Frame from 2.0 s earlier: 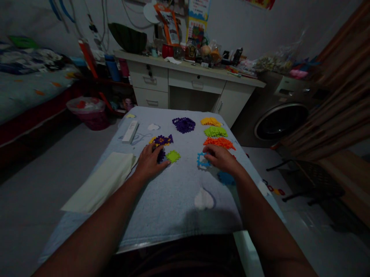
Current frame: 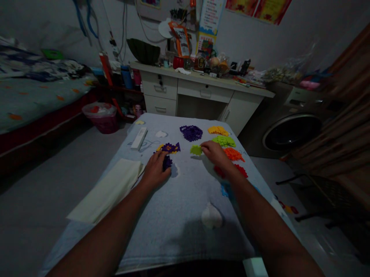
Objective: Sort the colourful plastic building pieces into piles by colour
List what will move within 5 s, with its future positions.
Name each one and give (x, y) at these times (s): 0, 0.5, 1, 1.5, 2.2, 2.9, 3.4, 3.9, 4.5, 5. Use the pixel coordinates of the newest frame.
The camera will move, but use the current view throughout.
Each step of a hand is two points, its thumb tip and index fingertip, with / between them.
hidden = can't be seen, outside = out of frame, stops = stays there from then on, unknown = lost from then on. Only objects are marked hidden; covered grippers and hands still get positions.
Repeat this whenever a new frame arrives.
purple triangle piece: (176, 147) (176, 147) (176, 147) (179, 145) (182, 144) (193, 130) (189, 132) hidden hidden hidden
purple lattice piece: (168, 148) (168, 148) (168, 148) (168, 148) (168, 148) (168, 148) (168, 148) (169, 147) (178, 139) (186, 133)

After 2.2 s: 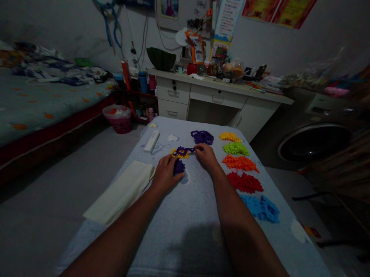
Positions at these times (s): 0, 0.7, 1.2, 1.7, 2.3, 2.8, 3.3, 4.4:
purple triangle piece: (193, 150) (205, 136) (200, 138) hidden hidden hidden hidden hidden
purple lattice piece: (181, 152) (181, 152) (181, 152) (180, 152) (190, 144) (198, 139) (198, 138) hidden
left hand: (182, 174)/(178, 158) (182, 173)/(179, 158) (182, 174)/(179, 158) (181, 173)/(178, 157) (181, 172)/(178, 158) (181, 172)/(178, 159) (181, 173)/(177, 158) (181, 173)/(173, 153)
right hand: (196, 150)/(193, 149) (209, 138)/(207, 134) (201, 140)/(199, 137) (183, 156)/(181, 152) (196, 142)/(193, 142) (200, 139)/(201, 138) (199, 140)/(198, 137) (181, 155)/(179, 154)

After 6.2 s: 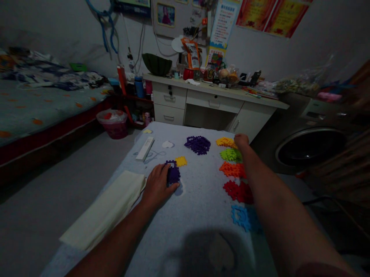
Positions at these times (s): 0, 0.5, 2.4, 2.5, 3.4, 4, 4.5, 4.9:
purple square piece: (173, 175) (173, 175) (173, 175) (173, 175) (177, 172) (188, 160) (201, 148) hidden

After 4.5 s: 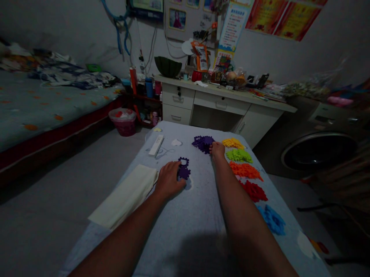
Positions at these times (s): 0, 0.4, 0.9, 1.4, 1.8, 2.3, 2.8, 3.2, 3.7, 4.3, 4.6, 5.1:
purple solid piece: (184, 173) (184, 173) (185, 171) (191, 170) (205, 142) (204, 141) hidden hidden hidden hidden hidden hidden
purple square frame piece: (183, 162) (183, 162) (183, 162) (183, 162) (183, 162) (183, 162) (183, 162) (185, 161) (204, 145) (206, 142) hidden hidden
left hand: (182, 179)/(182, 164) (180, 178)/(181, 163) (174, 177)/(180, 164) stops

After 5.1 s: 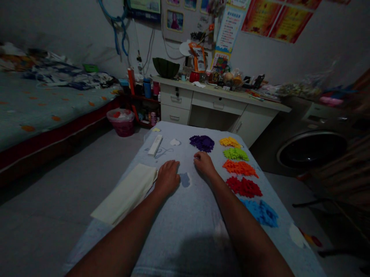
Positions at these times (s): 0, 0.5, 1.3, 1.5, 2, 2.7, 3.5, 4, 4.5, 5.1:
pile of blue pieces: (260, 212) (260, 212) (260, 212) (258, 214) (264, 220) (259, 220) (217, 178) (222, 173) stops
pile of red pieces: (244, 187) (244, 187) (244, 187) (244, 187) (244, 187) (244, 187) (244, 187) (240, 186) (239, 184) (236, 184)
left hand: (175, 175)/(179, 163) (178, 174)/(181, 166) (191, 188)/(196, 182) (199, 206)/(204, 196) (240, 232)/(236, 196) (238, 225)/(239, 197) (197, 171)/(197, 160) (186, 169)/(191, 158) (234, 200)/(233, 179) (232, 195)/(231, 173)
right hand: (196, 160)/(193, 158) (199, 174)/(196, 169) (262, 194)/(263, 190) (259, 199)/(259, 196) (248, 199)/(247, 195) (247, 196)/(242, 195) (214, 161)/(211, 158) (250, 179)/(253, 176) (239, 178)/(241, 176) (241, 174)/(236, 178)

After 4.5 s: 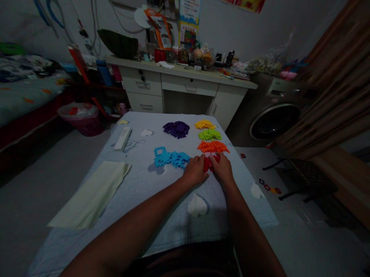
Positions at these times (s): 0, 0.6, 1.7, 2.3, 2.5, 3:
pile of red pieces: (210, 162) (206, 162) (173, 151) (164, 151) (165, 155) (168, 157)
left hand: (207, 176)/(206, 158) (205, 172)/(203, 153) (172, 164)/(169, 150) (175, 163)/(174, 155) (176, 169)/(175, 156) (182, 170)/(183, 165)
right hand: (210, 156)/(214, 154) (211, 152)/(207, 156) (179, 159)/(183, 141) (184, 149)/(181, 144) (206, 140)/(205, 138) (208, 142)/(212, 140)

